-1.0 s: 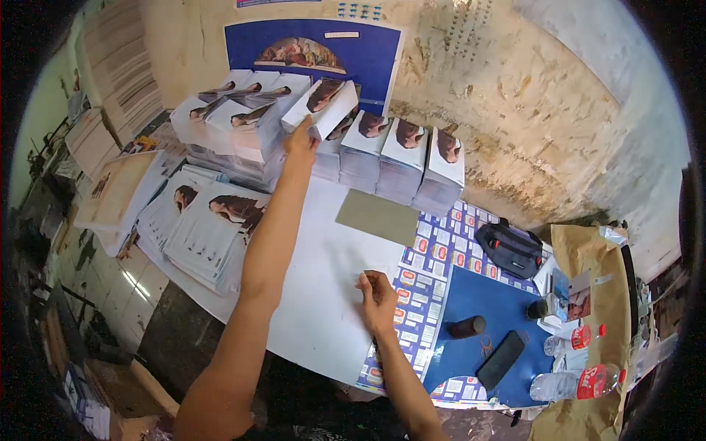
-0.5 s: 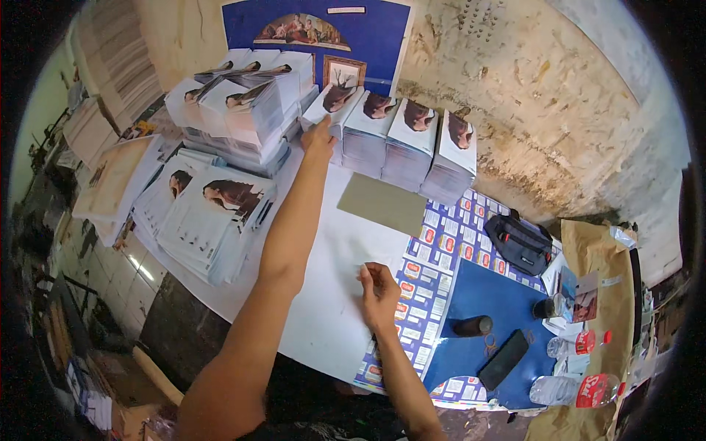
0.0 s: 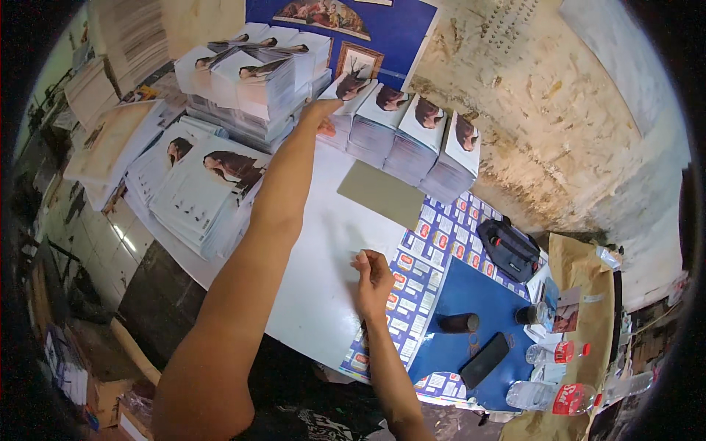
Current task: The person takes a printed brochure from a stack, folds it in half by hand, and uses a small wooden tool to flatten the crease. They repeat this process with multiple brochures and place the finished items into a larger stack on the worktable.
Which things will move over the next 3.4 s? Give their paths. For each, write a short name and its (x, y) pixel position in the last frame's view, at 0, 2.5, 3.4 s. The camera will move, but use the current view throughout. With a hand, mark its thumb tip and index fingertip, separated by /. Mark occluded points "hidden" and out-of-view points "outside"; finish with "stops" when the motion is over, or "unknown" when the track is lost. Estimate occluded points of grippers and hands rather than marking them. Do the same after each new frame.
bundle of folded brochures: (345, 94) (360, 92) (360, 92)

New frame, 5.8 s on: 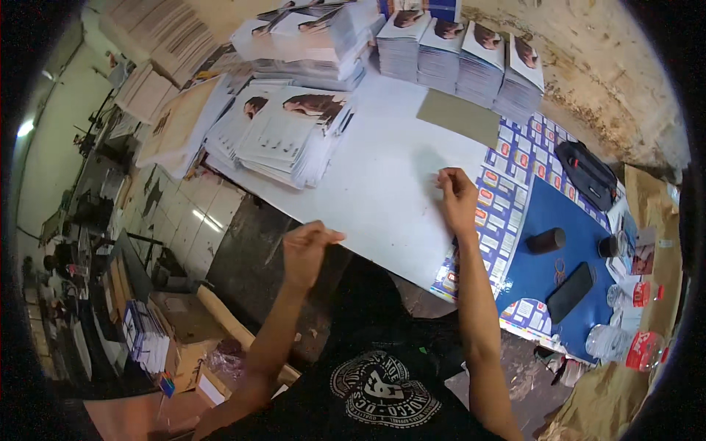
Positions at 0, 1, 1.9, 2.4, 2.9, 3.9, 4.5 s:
printed brochure with woman's portrait: (293, 126) (427, 232) (446, 238) stops
left hand: (324, 224)/(329, 232) (383, 175)/(385, 154) (415, 244)/(414, 228) (418, 247)/(414, 229) stops
right hand: (443, 170)/(441, 172) (477, 238)/(481, 211) (449, 253)/(459, 225) stops

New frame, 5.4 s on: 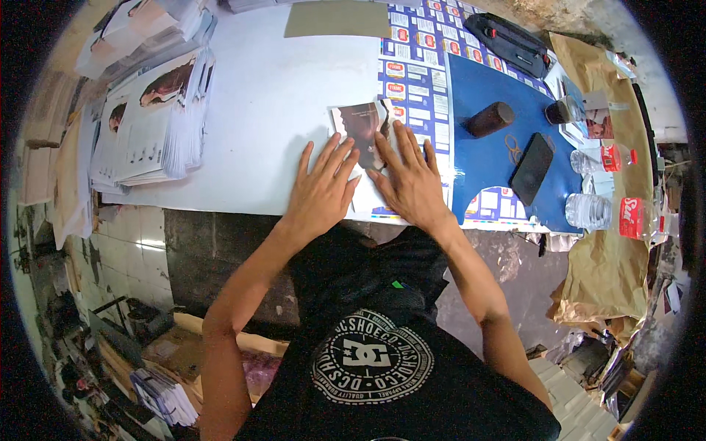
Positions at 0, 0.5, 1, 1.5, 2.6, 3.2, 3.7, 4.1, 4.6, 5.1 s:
brown cylindrical wooden tool: (490, 119) (497, 119) (399, 121) (415, 199) (471, 88) (482, 90) stops
printed brochure with woman's portrait: (365, 154) (377, 153) (373, 156) (373, 154) (358, 3) (329, 29) stops
printed brochure with woman's portrait: (154, 115) (154, 115) (154, 115) (154, 115) (154, 115) (155, 118) (324, 178) (399, 158) (373, 161) (362, 161)
left hand: (354, 177)/(354, 149) (359, 176)/(361, 151) (351, 177)/(353, 150) (353, 173)/(355, 148) (321, 30)/(324, 27) (200, 105)/(172, 89) (246, 147)/(261, 113) (289, 116)/(274, 96) (328, 162)/(317, 140) (332, 177)/(324, 156)
right hand: (376, 170)/(381, 133) (484, 116)/(524, 103) (392, 130)/(380, 103) (423, 210)/(404, 186) (461, 91)/(473, 70) (476, 80)/(505, 69) (401, 164)/(445, 83) (430, 165)/(430, 171) (388, 160)/(385, 140) (371, 169)/(383, 128)

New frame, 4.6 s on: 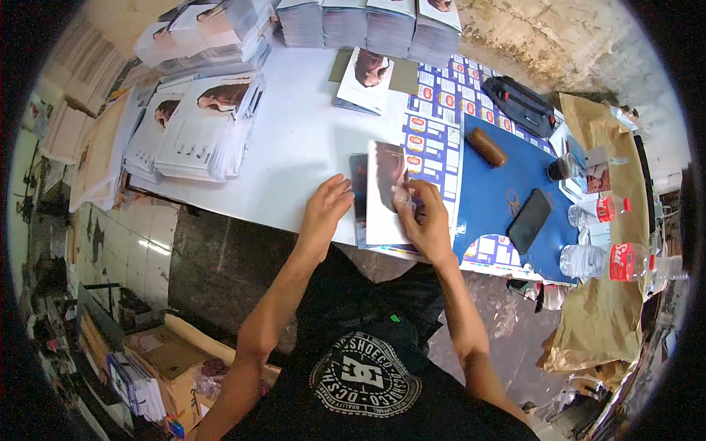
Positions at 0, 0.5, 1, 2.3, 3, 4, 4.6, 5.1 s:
brown cylindrical wooden tool: (485, 147) (485, 147) (485, 147) (477, 142) (396, 151) (467, 191) (480, 193) (482, 195)
printed brochure with woman's portrait: (388, 196) (379, 197) (379, 198) (383, 197) hidden (403, 70) (388, 79) (388, 79)
printed brochure with woman's portrait: (205, 123) (205, 123) (205, 123) (205, 123) (205, 123) (205, 123) (216, 135) (396, 207)
left hand: (349, 194)/(342, 175) (351, 208)/(346, 190) (358, 204)/(352, 174) (363, 215)/(365, 188) unknown
right hand: (401, 199)/(400, 183) (385, 207)/(399, 172) (383, 208)/(399, 174) (463, 138)/(485, 138) (385, 156)/(395, 139) (457, 190)/(470, 178) (460, 201)/(474, 187) (529, 255)/(473, 171)

